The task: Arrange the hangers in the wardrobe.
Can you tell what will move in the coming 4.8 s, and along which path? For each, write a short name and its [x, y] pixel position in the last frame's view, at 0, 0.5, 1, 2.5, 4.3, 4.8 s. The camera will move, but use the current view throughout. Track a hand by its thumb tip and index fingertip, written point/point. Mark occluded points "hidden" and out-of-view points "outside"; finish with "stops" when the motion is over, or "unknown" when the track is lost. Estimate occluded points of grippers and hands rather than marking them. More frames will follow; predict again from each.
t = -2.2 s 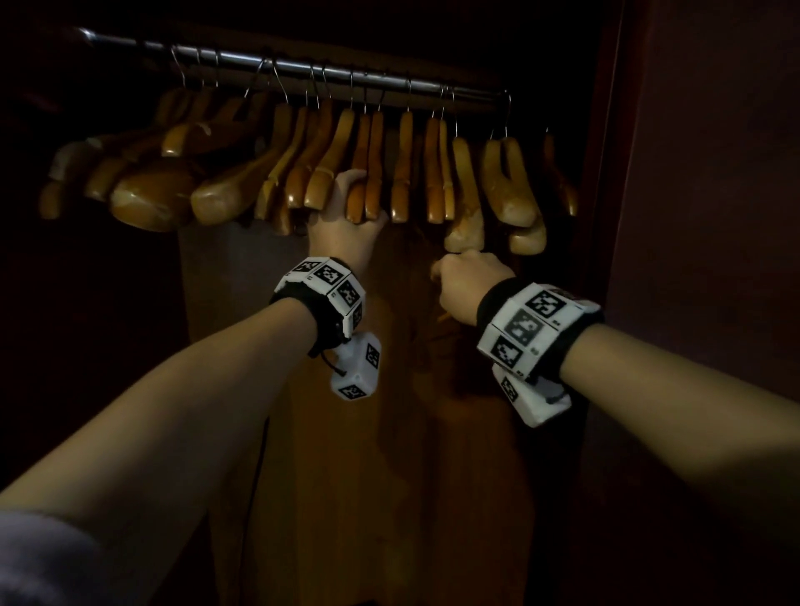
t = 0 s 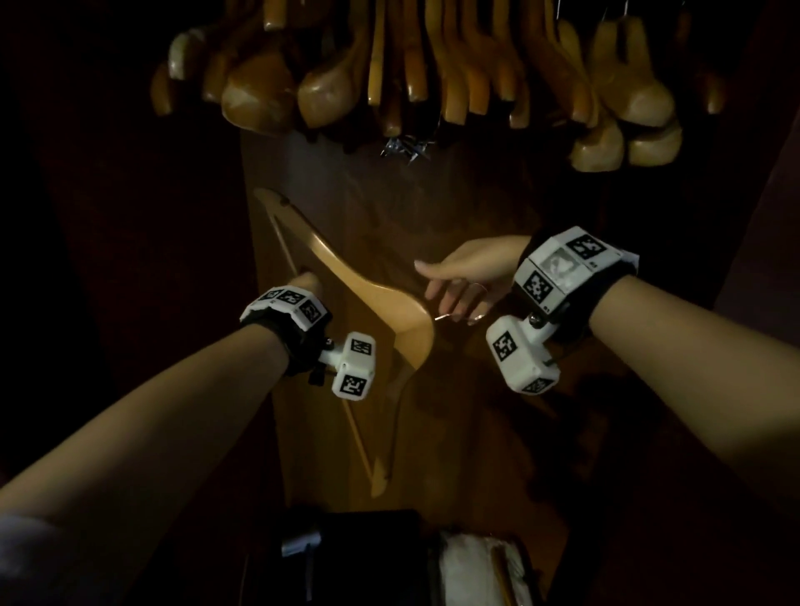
wooden hanger with trouser bar: [398, 319] [408, 305] [446, 285] [523, 229] outside [512, 17]
right hand: [412, 264]/[426, 302] [434, 251]/[440, 281] [462, 211]/[481, 251] [559, 263]/[541, 227] [528, 40]/[536, 35] [524, 47]/[521, 56]

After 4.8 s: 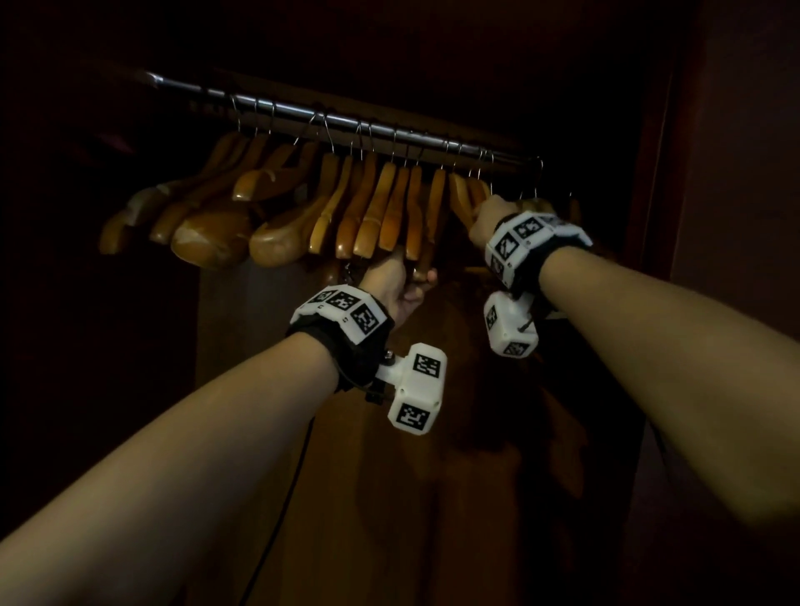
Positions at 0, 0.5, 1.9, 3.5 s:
wooden hanger with trouser bar: hidden hidden [428, 201] [461, 420]
left hand: [410, 238]/[423, 250] [465, 286]/[456, 297] [402, 271]/[376, 222] [485, 426]/[481, 425]
right hand: [471, 220]/[470, 227] [482, 251]/[469, 240] [445, 236]/[442, 212] [489, 351]/[489, 356]

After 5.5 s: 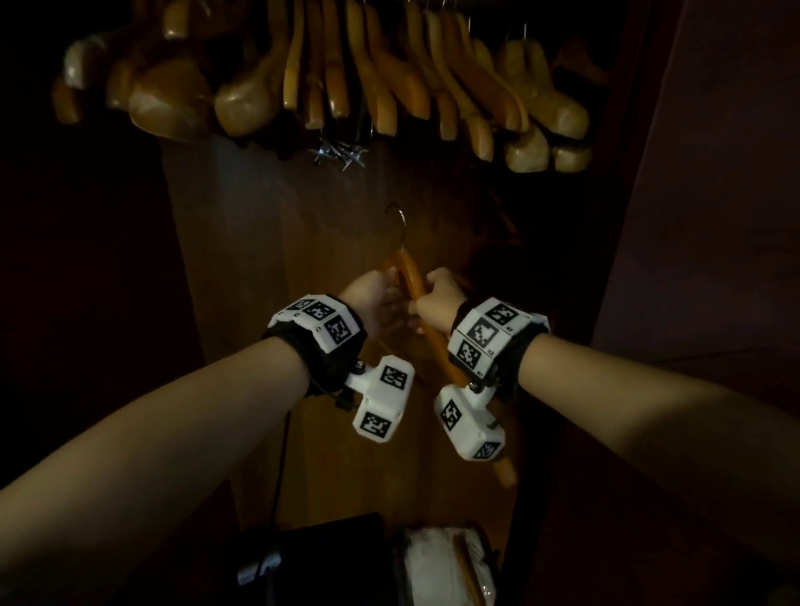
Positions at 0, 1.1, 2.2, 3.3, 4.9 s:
wooden hanger with trouser bar: [415, 285] [425, 170] [405, 30] [405, 17] [392, 22]
left hand: [397, 273]/[413, 286] [388, 124]/[408, 79] [334, 129]/[342, 96] [325, 144]/[338, 100] [330, 145]/[339, 95]
right hand: [410, 308]/[420, 282] [426, 198]/[418, 189] [410, 80]/[401, 81] [414, 53]/[410, 53] [401, 50]/[413, 36]

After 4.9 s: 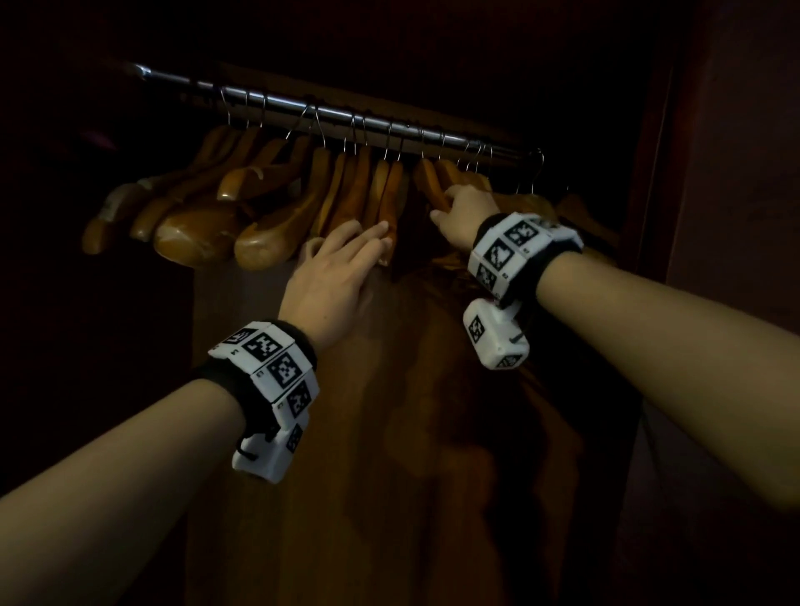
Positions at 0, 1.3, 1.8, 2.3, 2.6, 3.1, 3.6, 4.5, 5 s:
wooden hanger with trouser bar: [395, 200] [413, 189] [430, 190] [416, 348] [405, 443] [420, 440] [386, 458] [384, 419] [408, 387]
left hand: [372, 281]/[385, 242] [371, 280]/[368, 262] [368, 285]/[368, 269] [385, 299]/[386, 275] [437, 381]/[410, 374] [413, 411]/[415, 406] [376, 379]/[378, 382] [295, 443]/[287, 452] [417, 395]/[417, 411]
right hand: [438, 207]/[447, 195] [431, 239]/[431, 194] [437, 244]/[427, 234] [433, 312]/[429, 299] [447, 367]/[449, 359] [449, 345]/[467, 349] [429, 438]/[456, 443] [387, 463]/[401, 457] [440, 447]/[435, 411]

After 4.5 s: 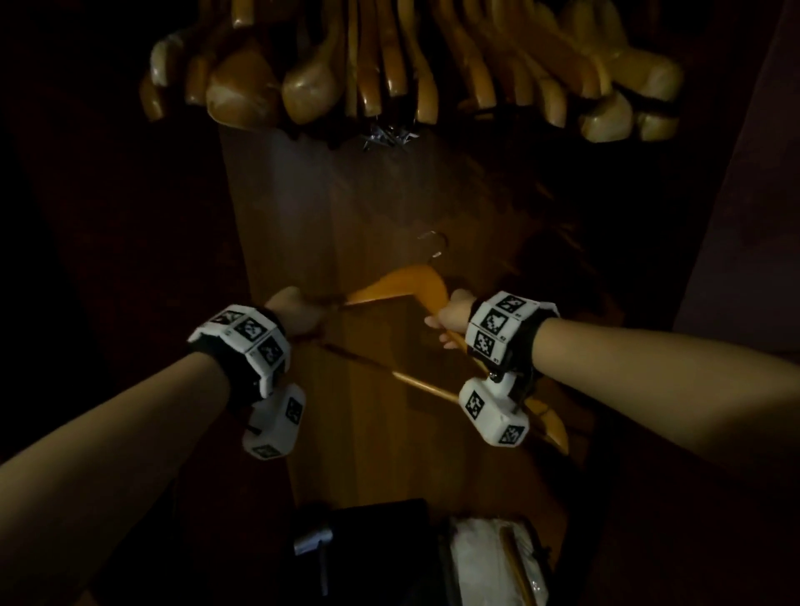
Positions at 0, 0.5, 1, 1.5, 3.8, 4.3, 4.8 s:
wooden hanger with trouser bar: [419, 285] [441, 247] [509, 237] [470, 184] hidden outside outside
left hand: [336, 309]/[330, 318] [448, 255]/[451, 275] [487, 161]/[483, 204] [456, 126]/[465, 61] unknown
right hand: [424, 324]/[439, 321] [473, 302]/[469, 272] [539, 279]/[526, 237] [493, 223]/[482, 213] unknown

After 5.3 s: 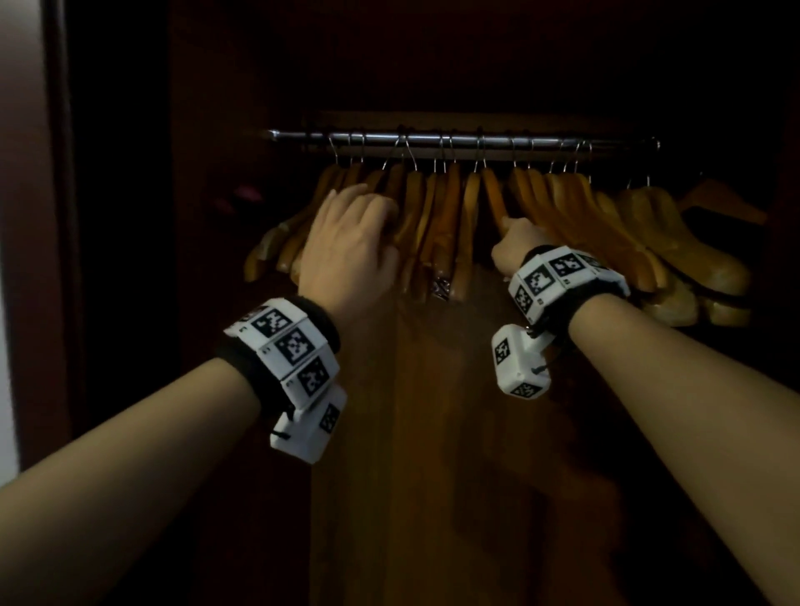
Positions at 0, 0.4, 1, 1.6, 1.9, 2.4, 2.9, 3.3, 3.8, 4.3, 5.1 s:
bulky round-shouldered wooden hanger: [321, 259] [334, 260] [349, 254] [356, 249] [360, 237] [343, 252] [328, 265] stops
wide-shouldered wooden hanger: [405, 231] [405, 231] [388, 255] [441, 260] [466, 259] [421, 256] [385, 254] stops
pale wide wooden hanger: [688, 250] [688, 250] [688, 250] [688, 250] [688, 250] [688, 250] [665, 215] [648, 222] [622, 222] [624, 232] [635, 218]
left hand: [386, 243]/[390, 207] [341, 238]/[341, 196] [347, 256]/[345, 251] [340, 243]/[333, 244] [364, 233]/[355, 235] [455, 158]/[451, 176] [580, 224]/[567, 211] [577, 264]/[570, 238] [560, 249]/[538, 244] stops
right hand: [503, 246]/[498, 230] [501, 249]/[500, 227] [361, 179]/[360, 182] [416, 203]/[411, 215] [443, 200]/[430, 214] [506, 168]/[482, 174] [659, 229]/[681, 218] [637, 228]/[665, 236] [604, 250]/[625, 233] [602, 279]/[635, 257] [642, 240]/[661, 239]

